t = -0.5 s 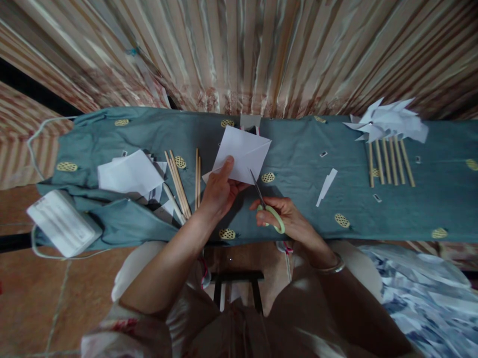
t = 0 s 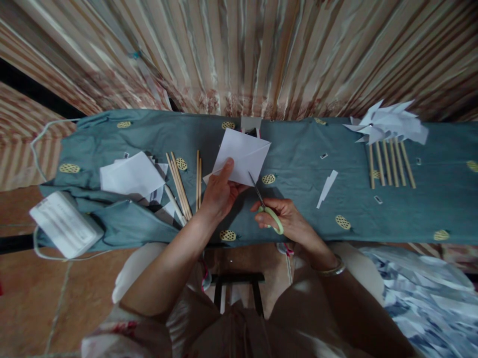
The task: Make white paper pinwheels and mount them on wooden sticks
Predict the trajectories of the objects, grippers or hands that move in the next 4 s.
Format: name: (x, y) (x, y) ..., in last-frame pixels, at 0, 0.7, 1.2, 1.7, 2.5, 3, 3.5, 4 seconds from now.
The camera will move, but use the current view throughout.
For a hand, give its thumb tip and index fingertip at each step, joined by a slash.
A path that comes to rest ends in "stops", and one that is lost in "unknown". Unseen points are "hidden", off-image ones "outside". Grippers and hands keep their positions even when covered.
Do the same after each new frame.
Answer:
white paper square with diagonal slits: (242, 158) (246, 159) (247, 161) (247, 161) (250, 163) (249, 164) (241, 158) (264, 185)
green-handled scissors: (264, 207) (264, 205) (265, 205) (266, 205) (266, 204) (266, 205) (272, 213) (314, 186)
left hand: (234, 156)/(239, 159) (236, 159)/(243, 163) (239, 160)/(245, 162) (239, 163)/(247, 162) (241, 164)/(248, 165) (242, 163)/(249, 164) (232, 158)/(238, 154) (256, 183)/(265, 182)
right hand: (250, 220)/(254, 215) (250, 218)/(255, 213) (251, 217)/(254, 213) (251, 218)/(255, 213) (251, 216)/(256, 213) (250, 215)/(257, 214) (260, 228)/(265, 220) (309, 196)/(319, 185)

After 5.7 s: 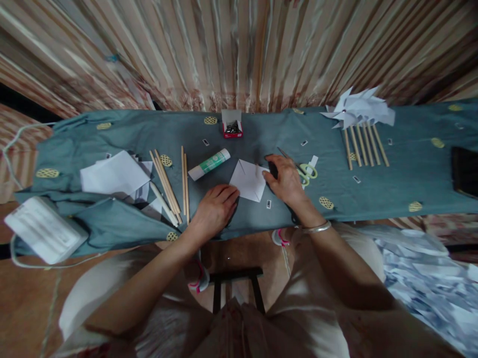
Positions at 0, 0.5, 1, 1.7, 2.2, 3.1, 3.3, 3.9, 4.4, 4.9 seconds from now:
green and white glue stick: (211, 163) (211, 162) (230, 156) (279, 160) (269, 160) (263, 162) (260, 163) (255, 168) (277, 158) (266, 162)
white glue stick cap: (195, 173) (203, 173) (213, 172) (215, 174) (209, 177) stops
left hand: (236, 203)/(241, 194) (209, 185)/(209, 170) (225, 173)/(225, 168) (222, 178)/(226, 167) (240, 202)/(249, 191) stops
right hand: (266, 172)/(263, 159) (274, 165)/(270, 157) (255, 170)/(253, 166) (276, 154)/(272, 165) (252, 170)/(260, 172) (246, 174)/(255, 176) (244, 175)/(252, 176) (243, 181)/(249, 179) (257, 170)/(262, 171) (250, 176)/(256, 175)

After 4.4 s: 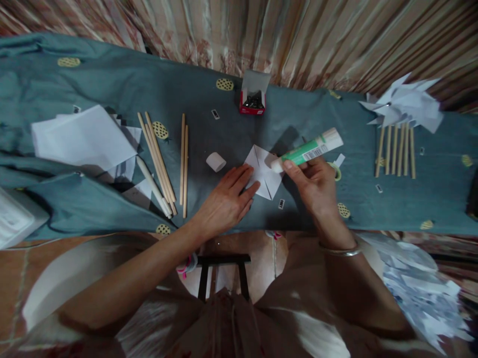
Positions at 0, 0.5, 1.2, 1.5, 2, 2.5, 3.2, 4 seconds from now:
green and white glue stick: (307, 151) (289, 153) (291, 155) (293, 156) (291, 159) (286, 159) (301, 153) (288, 153)
right hand: (280, 163)/(283, 164) (267, 167)/(273, 167) (270, 170)/(277, 170) (271, 171)/(277, 171) (269, 174)/(276, 175) (264, 175)/(272, 175) (277, 164)/(279, 167) (266, 167)/(273, 167)

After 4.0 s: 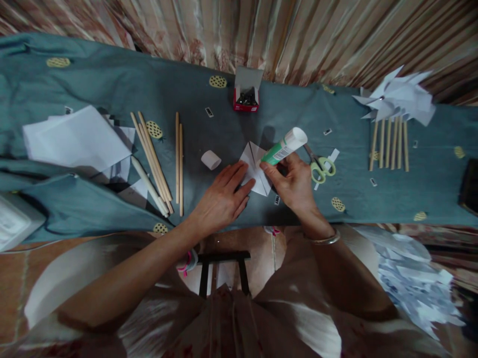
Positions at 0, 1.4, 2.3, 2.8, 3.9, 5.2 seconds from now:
green and white glue stick: (282, 149) (288, 149) (286, 156) (280, 156) (282, 149) (261, 156)
white glue stick cap: (211, 159) (211, 159) (211, 159) (211, 159) (223, 161) (232, 165)
left hand: (246, 198)/(254, 182) (245, 198)/(254, 183) (245, 197)/(255, 183) (245, 198)/(255, 183) (225, 168)/(224, 154) (239, 174)/(235, 158)
right hand: (261, 163)/(268, 163) (264, 163)/(271, 163) (264, 171)/(271, 171) (259, 171)/(266, 172) (280, 146)/(271, 153) (255, 158)/(253, 165)

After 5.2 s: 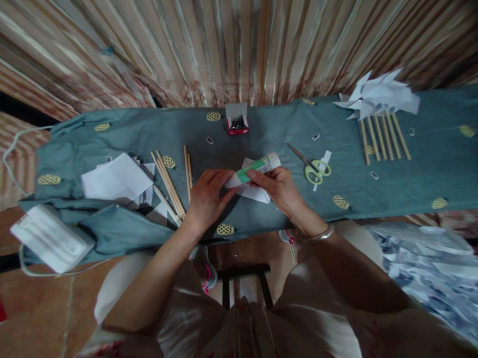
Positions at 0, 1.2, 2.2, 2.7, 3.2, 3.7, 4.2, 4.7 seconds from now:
white paper square with diagonal slits: (254, 188) (257, 180) (259, 178) (259, 178) (260, 187) stops
green and white glue stick: (255, 170) (220, 160) stops
white glue stick cap: (232, 181) (205, 171) stops
left hand: (239, 187)/(234, 175) (254, 202)/(254, 195) (255, 199)/(256, 201) (260, 200)/(256, 198) (258, 207)/(258, 203) (255, 207)/(260, 203) (256, 203)/(259, 201) (255, 201)/(259, 200)
right hand: (248, 173)/(249, 178) (275, 189)/(263, 182) (275, 196)/(264, 185) (267, 197)/(261, 197) (265, 203)/(263, 204) (263, 200)/(264, 200) (265, 199)/(265, 200) (268, 198)/(261, 196)

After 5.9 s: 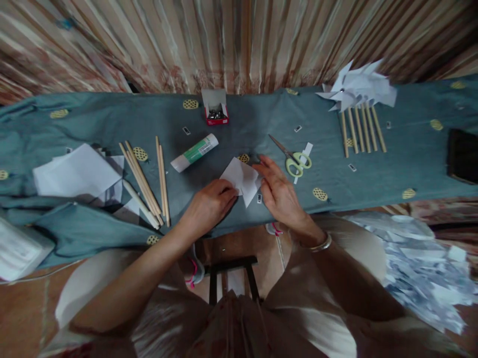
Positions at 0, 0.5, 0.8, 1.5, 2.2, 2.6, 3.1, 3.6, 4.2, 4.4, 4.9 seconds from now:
left hand: (235, 196)/(236, 195) (228, 195)/(232, 191) (240, 205)/(239, 202) (237, 204)/(235, 206) (237, 213)/(244, 204) (238, 212)/(243, 205) stops
right hand: (264, 182)/(251, 167) (261, 195)/(247, 190) (260, 195)/(247, 190) (256, 205)/(245, 192) (246, 198)/(242, 200) (244, 196)/(241, 199) (251, 199)/(246, 196) (248, 198)/(244, 197) (248, 198)/(241, 196) (248, 197)/(237, 195) (249, 199)/(234, 196)

